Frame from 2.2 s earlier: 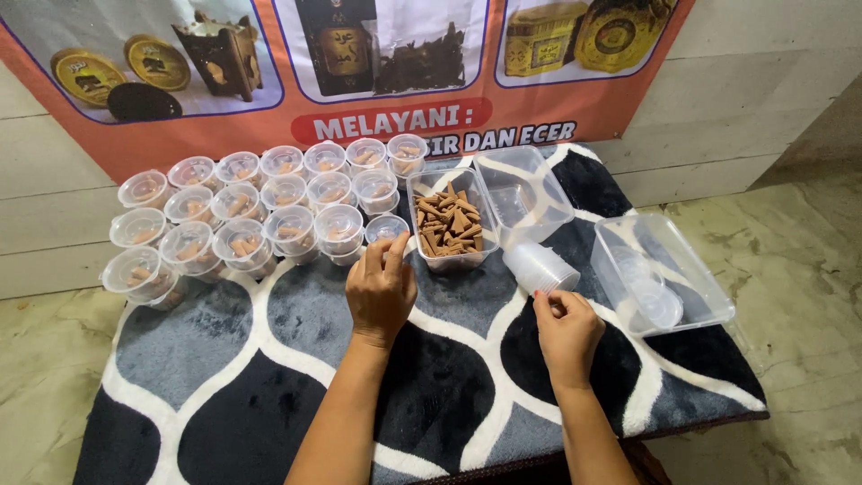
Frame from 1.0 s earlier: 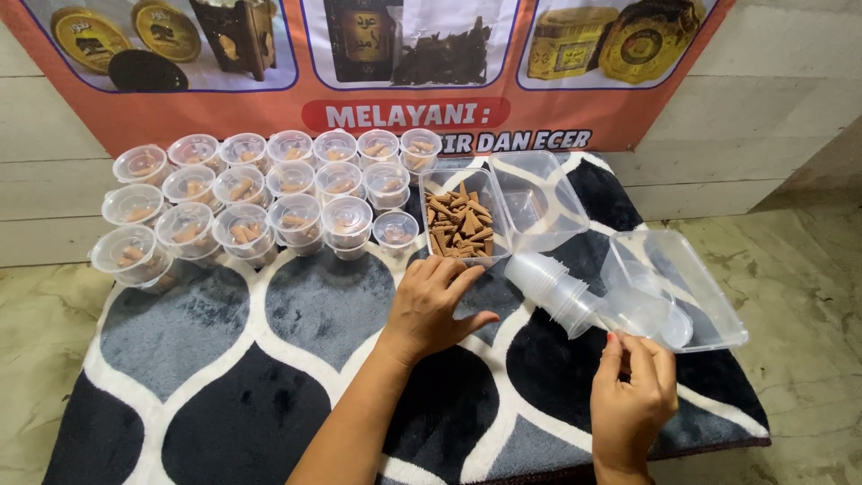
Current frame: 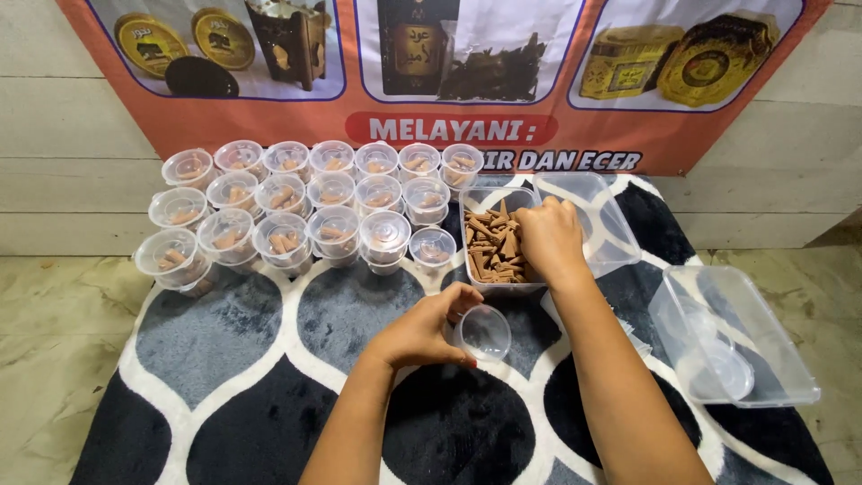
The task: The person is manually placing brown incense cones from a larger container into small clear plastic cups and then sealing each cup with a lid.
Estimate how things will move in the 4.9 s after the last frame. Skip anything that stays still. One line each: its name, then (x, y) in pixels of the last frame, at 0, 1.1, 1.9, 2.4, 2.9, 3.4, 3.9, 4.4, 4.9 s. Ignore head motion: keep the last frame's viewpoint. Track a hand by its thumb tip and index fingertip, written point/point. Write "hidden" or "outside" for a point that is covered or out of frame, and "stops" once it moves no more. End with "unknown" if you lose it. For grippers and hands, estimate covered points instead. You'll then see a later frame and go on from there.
small clear plastic cup: (483, 333) (464, 322) (473, 326) (472, 324) (469, 323) (465, 323) (474, 326) (473, 325) (465, 321)
brown incense cone: hidden hidden hidden (506, 238) (472, 308) (465, 324) (471, 326) (470, 325) hidden
brown incense cone: hidden hidden hidden hidden hidden hidden hidden (501, 247) (464, 321)
right hand: (525, 229)/(523, 227) (478, 327)/(475, 332) (500, 231)/(506, 242) (504, 240)/(515, 247) (481, 316)/(489, 315) (477, 338)/(481, 340) (517, 250)/(505, 260) (511, 256)/(503, 253) (477, 332)/(485, 333)

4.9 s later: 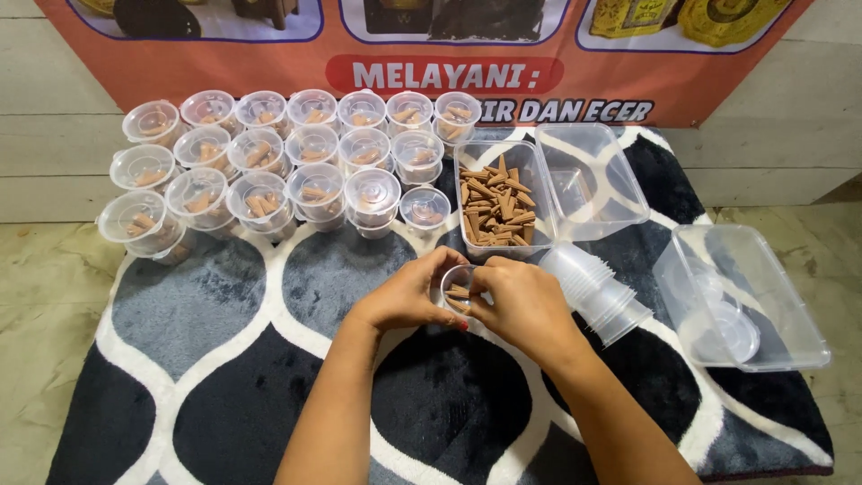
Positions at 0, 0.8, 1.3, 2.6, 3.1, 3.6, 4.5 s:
brown incense cone: hidden hidden (512, 205) (465, 294) (466, 295) hidden hidden
brown incense cone: hidden hidden hidden hidden (480, 190) (462, 292) hidden
right hand: (474, 300)/(481, 301) (509, 242)/(507, 242) (509, 209)/(515, 216) (492, 229)/(500, 237) (482, 186)/(482, 188) (474, 298)/(472, 300) (707, 296)/(715, 282)

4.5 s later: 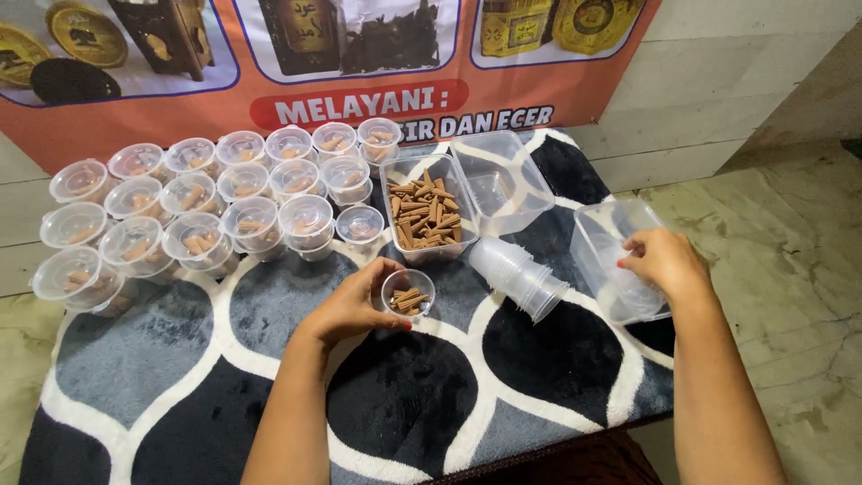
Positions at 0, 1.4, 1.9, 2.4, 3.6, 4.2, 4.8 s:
small clear plastic cup: (408, 295) (398, 288) (406, 290) (402, 275) (403, 268) (395, 274) (388, 285)
round clear plastic lid: (633, 273) (405, 284) (412, 289) (404, 272) (412, 259) (402, 269) (395, 280)
left hand: (407, 327)/(407, 279) (407, 322)/(402, 263) (407, 325)/(413, 267) (404, 315)/(403, 259) (405, 297)/(394, 248) (368, 269)/(398, 256) (369, 253)/(399, 289)
right hand: (620, 264)/(626, 251) (416, 271)/(415, 262) (418, 272)/(409, 266) (400, 294)/(393, 269) (412, 292)/(402, 253) (407, 297)/(397, 270) (402, 306)/(388, 285)

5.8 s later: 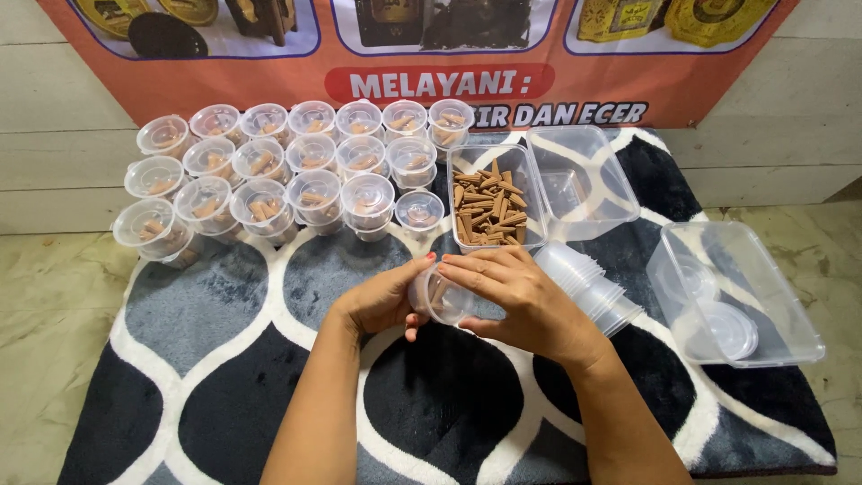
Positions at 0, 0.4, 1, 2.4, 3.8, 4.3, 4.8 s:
small clear plastic cup: (439, 294) (436, 310) (439, 312) (444, 251) (468, 282) (468, 276) (462, 274)
round clear plastic lid: (448, 292) (444, 309) (449, 307) (444, 248) (471, 280) (471, 273) (463, 271)
left hand: (439, 254)/(448, 295) (443, 271)/(438, 317) (443, 281)/(441, 320) (441, 248)/(455, 210) (445, 249)/(488, 264) (436, 239)/(478, 247) (450, 250)/(474, 249)
right hand: (460, 319)/(439, 271) (469, 329)/(433, 287) (465, 334)/(431, 295) (499, 250)/(494, 231) (489, 244)/(489, 235) (482, 242)/(483, 232) (474, 246)/(477, 235)

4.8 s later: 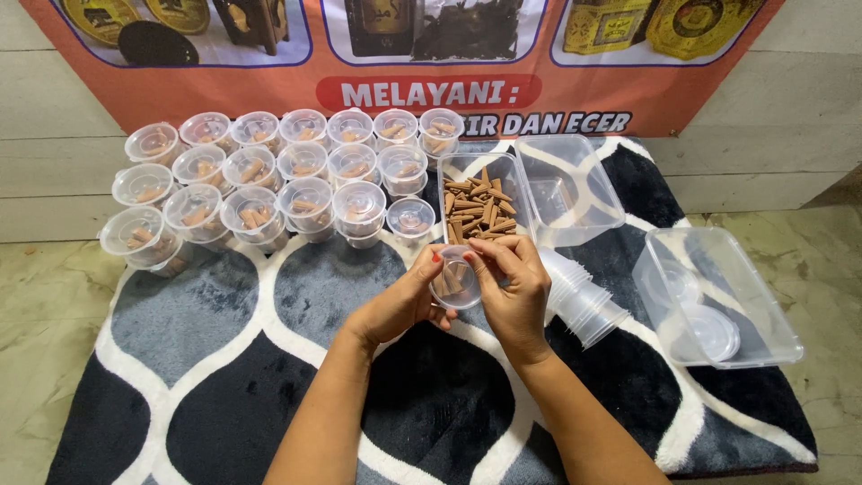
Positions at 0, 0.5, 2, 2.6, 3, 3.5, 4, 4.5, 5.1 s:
small clear plastic cup: (454, 278) (450, 273) (426, 285) (424, 286) (422, 284) (431, 259) (441, 261) (449, 265) (454, 268)
round clear plastic lid: (455, 275) (450, 269) (429, 271) (424, 272) (420, 269) (433, 253) (441, 257) (449, 261) (454, 264)
left hand: (442, 254)/(465, 253) (433, 256)/(461, 238) (418, 248)/(423, 267) (425, 242)/(430, 267) (422, 244)/(431, 269) (403, 221)/(441, 255) (410, 230)/(435, 228) (417, 243)/(448, 228) (429, 238)/(450, 234)
right hand: (466, 250)/(469, 239) (457, 249)/(451, 235) (420, 309)/(413, 283) (423, 310)/(424, 267) (427, 298)/(430, 270) (446, 283)/(438, 270) (473, 267)/(463, 247) (470, 247)/(459, 229) (467, 251)/(460, 235)

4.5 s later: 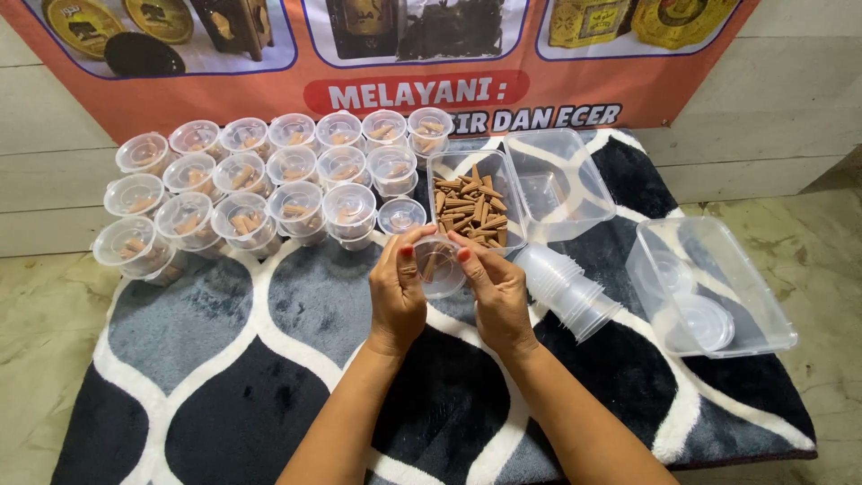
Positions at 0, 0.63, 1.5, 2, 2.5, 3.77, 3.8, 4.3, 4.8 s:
small clear plastic cup: (438, 267) (444, 270) (465, 266) (460, 266) (454, 264) (426, 265) (424, 268) (424, 288) (425, 286)
round clear plastic lid: (438, 263) (444, 266) (465, 260) (460, 261) (454, 259) (427, 258) (425, 261) (424, 275) (425, 274)
left hand: (403, 246)/(436, 230) (417, 241)/(439, 235) (439, 269)/(447, 238) (430, 263)/(440, 241) (422, 257)/(433, 241) (403, 232)/(422, 238) (403, 236)/(419, 242) (409, 249)/(419, 264) (415, 248)/(425, 267)
right hand: (459, 248)/(448, 230) (456, 252)/(448, 236) (492, 247)/(481, 226) (492, 249)/(471, 228) (480, 247)/(461, 233) (440, 271)/(421, 269) (439, 272)/(417, 276) (416, 324)/(402, 287) (410, 311)/(409, 284)

